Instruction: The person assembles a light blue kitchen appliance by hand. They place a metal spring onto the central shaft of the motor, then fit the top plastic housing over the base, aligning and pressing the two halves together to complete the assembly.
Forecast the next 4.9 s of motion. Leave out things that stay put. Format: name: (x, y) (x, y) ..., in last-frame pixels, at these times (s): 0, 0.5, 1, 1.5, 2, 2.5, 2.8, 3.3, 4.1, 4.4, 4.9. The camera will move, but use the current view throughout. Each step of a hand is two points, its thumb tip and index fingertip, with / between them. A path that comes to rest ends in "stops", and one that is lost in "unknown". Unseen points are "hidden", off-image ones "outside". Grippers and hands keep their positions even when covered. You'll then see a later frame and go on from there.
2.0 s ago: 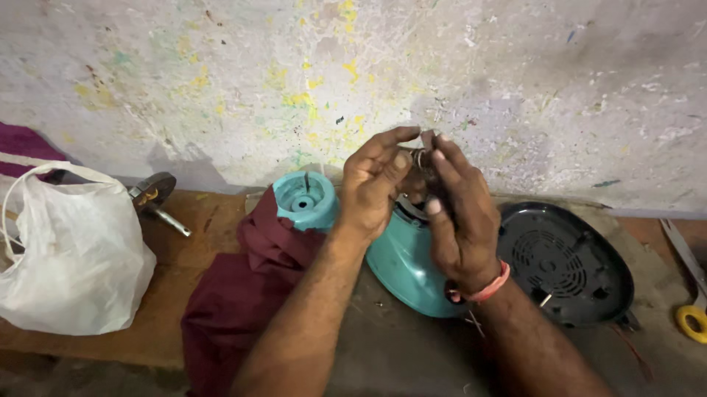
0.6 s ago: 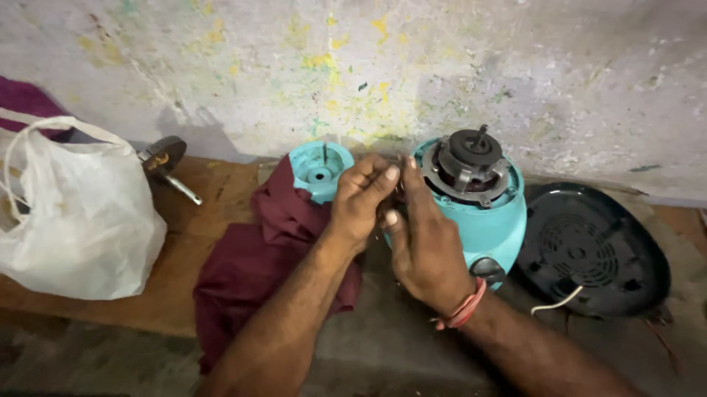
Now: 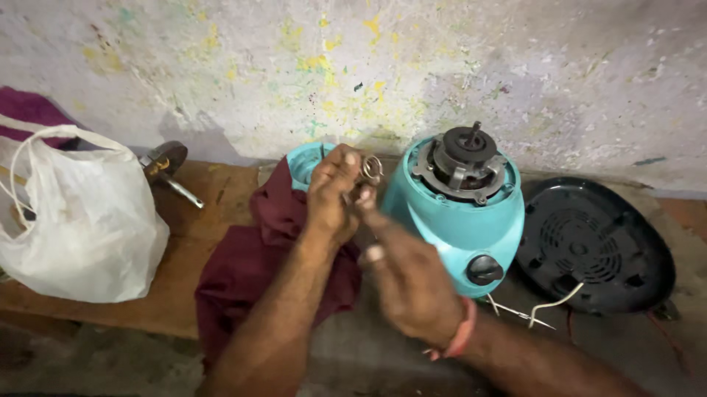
metal coil spring: (371, 170) (378, 177) (373, 174) (376, 192) (380, 194) (387, 211) stops
small piece of brown sandpaper: (363, 196) (395, 174) (384, 185) (393, 179) (395, 178) (400, 189) (402, 193) (399, 193) (396, 193) (400, 190) (402, 192)
left hand: (353, 153)/(361, 167) (358, 161)/(380, 164) (356, 156)/(380, 164) (376, 169)/(383, 179) (379, 175)/(382, 183) (393, 194)/(401, 196) (394, 198)/(395, 205) stops
right hand: (371, 250)/(367, 206) (406, 210)/(414, 192) (394, 225)/(395, 202) (402, 214)/(404, 197) (405, 225)/(406, 187) (403, 213)/(403, 197) (413, 209)/(411, 201) (404, 214)/(405, 205) (399, 216)/(407, 202) (404, 209)/(407, 200) (407, 215)/(406, 207)

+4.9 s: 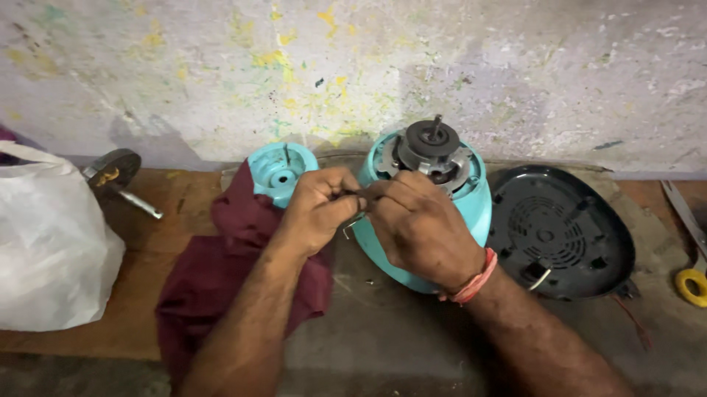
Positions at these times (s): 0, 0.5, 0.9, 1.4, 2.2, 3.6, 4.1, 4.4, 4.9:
metal coil spring: (353, 217) (357, 218) (354, 198) (350, 186) (342, 175) (355, 184) (360, 183) (350, 186) (355, 185)
small piece of brown sandpaper: (366, 194) (371, 199) (367, 205) (349, 187) (351, 189) hidden hidden (356, 204) (359, 197)
left hand: (362, 201)/(360, 203) (365, 200)/(367, 205) (348, 174)/(358, 188) (336, 167)/(347, 174) (335, 181)/(350, 166) (349, 184)/(359, 179) (357, 182)/(364, 174) (338, 191)/(359, 173) (345, 187)/(360, 170)
right hand: (372, 217)/(370, 209) (377, 213)/(380, 211) (377, 215)/(390, 220) (358, 218)/(347, 191) (363, 215)/(352, 189) (362, 216)/(352, 200) (368, 212)/(357, 196) (362, 209)/(353, 204) (358, 213)/(357, 205)

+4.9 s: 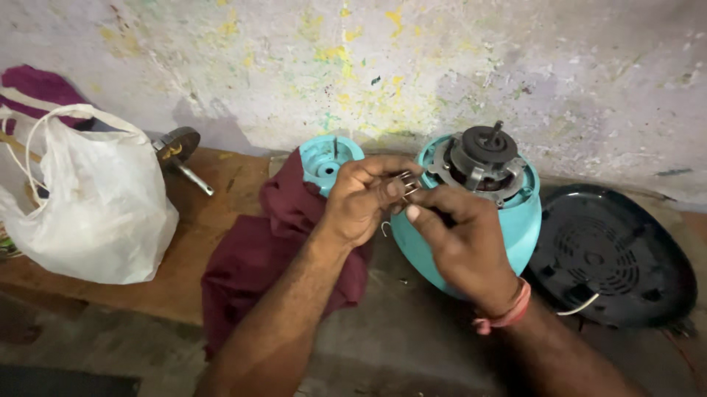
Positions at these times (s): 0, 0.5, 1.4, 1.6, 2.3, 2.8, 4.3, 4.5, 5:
small piece of brown sandpaper: (411, 195) (409, 199) (406, 205) (410, 205) (410, 205) (412, 204) (409, 205) (403, 210) (431, 188)
right hand: (408, 211)/(409, 203) (407, 216)/(405, 203) (421, 204)/(405, 201) (420, 204)/(408, 200) (423, 204)/(409, 199) (419, 205)/(409, 204) (423, 218)/(416, 204) (414, 220)/(411, 211) (437, 200)/(439, 197)

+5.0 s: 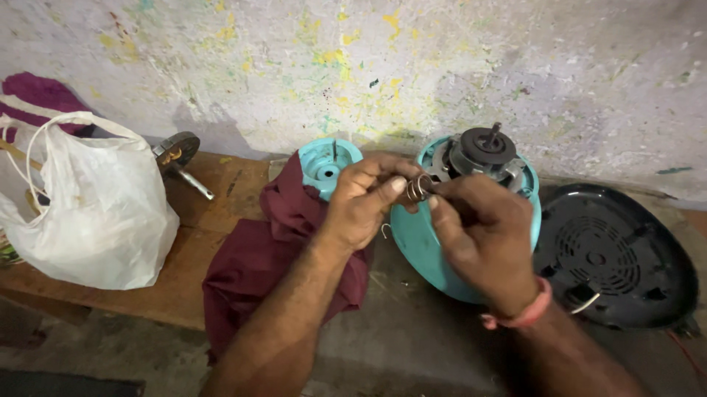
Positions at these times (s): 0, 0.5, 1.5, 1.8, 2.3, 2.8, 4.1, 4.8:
metal coil spring: (418, 187) (411, 182) (408, 181) (409, 182) (406, 177) (400, 170) hidden (414, 177)
small piece of brown sandpaper: (431, 190) (424, 186) (460, 168) (442, 170) (421, 167) (413, 162) hidden (452, 142)
left hand: (400, 183)/(409, 172) (408, 196)/(412, 167) (410, 198)/(413, 162) (418, 202)/(418, 163) (411, 196)/(416, 159) (394, 171)/(402, 157) (408, 172)/(412, 166) (400, 178)/(413, 155)
right hand: (437, 202)/(439, 199) (435, 208)/(437, 190) (480, 183)/(473, 164) (455, 190)/(460, 177) (430, 204)/(423, 167) (418, 218)/(423, 158) (394, 226)/(421, 159) (462, 197)/(476, 139)

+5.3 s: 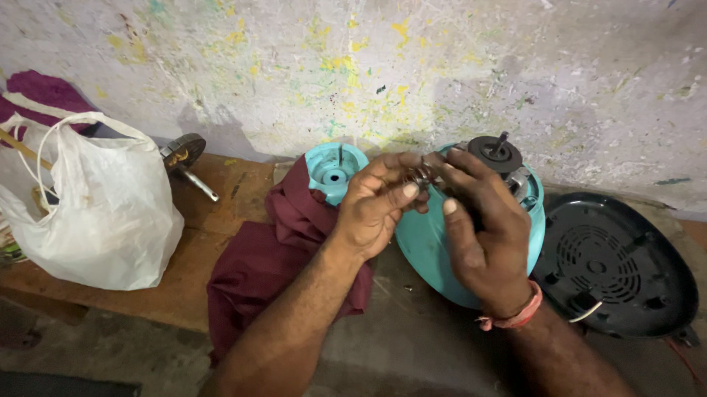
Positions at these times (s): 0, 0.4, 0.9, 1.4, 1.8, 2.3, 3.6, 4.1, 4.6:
metal coil spring: (421, 179) (421, 180) (417, 179) (406, 171) (416, 183) (435, 188) (417, 176) (407, 196) hidden
small piece of brown sandpaper: (431, 164) (428, 162) (456, 155) (422, 165) (428, 173) (448, 166) (460, 200) (426, 199) hidden
left hand: (412, 188)/(416, 160) (411, 187)/(421, 160) (411, 184)/(412, 160) (406, 185)/(399, 146) (420, 197)/(416, 146) (422, 199)/(421, 148) (397, 199)/(420, 134) (419, 240)/(393, 151) (382, 241)/(393, 175)
right hand: (448, 198)/(445, 166) (441, 202)/(442, 184) (466, 194)/(470, 166) (434, 214)/(423, 177) (435, 204)/(440, 175) (440, 201)/(466, 152) (469, 201)/(457, 194) (433, 208)/(437, 199) (403, 194)/(418, 185)

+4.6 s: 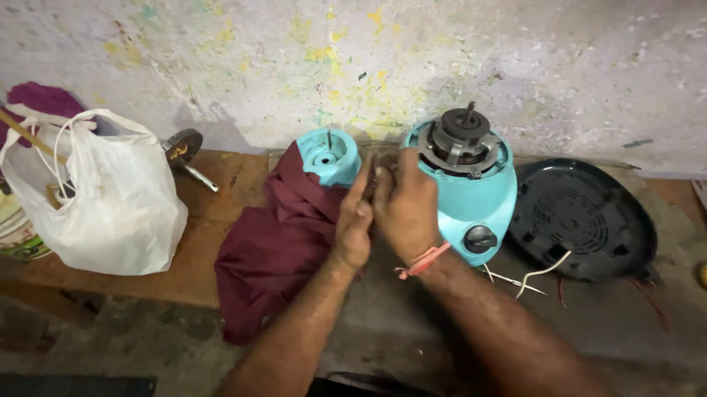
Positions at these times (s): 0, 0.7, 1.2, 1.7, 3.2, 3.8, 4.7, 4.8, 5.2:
metal coil spring: hidden hidden hidden hidden (361, 178) (374, 182) (362, 195) (367, 198) (385, 200)
small piece of brown sandpaper: hidden hidden hidden hidden (410, 168) (393, 179) hidden hidden hidden
left hand: (362, 208)/(371, 155) (350, 206)/(370, 157) (360, 212)/(375, 160) (354, 212)/(371, 158) (335, 203)/(353, 152) (350, 204)/(373, 160) (345, 216)/(345, 151) (353, 221)/(351, 153) (342, 211)/(333, 151)
right hand: (380, 170)/(392, 160) (376, 186)/(381, 170) (373, 193)/(380, 179) (369, 198)/(379, 180) (412, 175)/(410, 165) (396, 192)/(395, 181) (367, 222)/(374, 178) (369, 220)/(374, 179) (379, 213)/(382, 186)

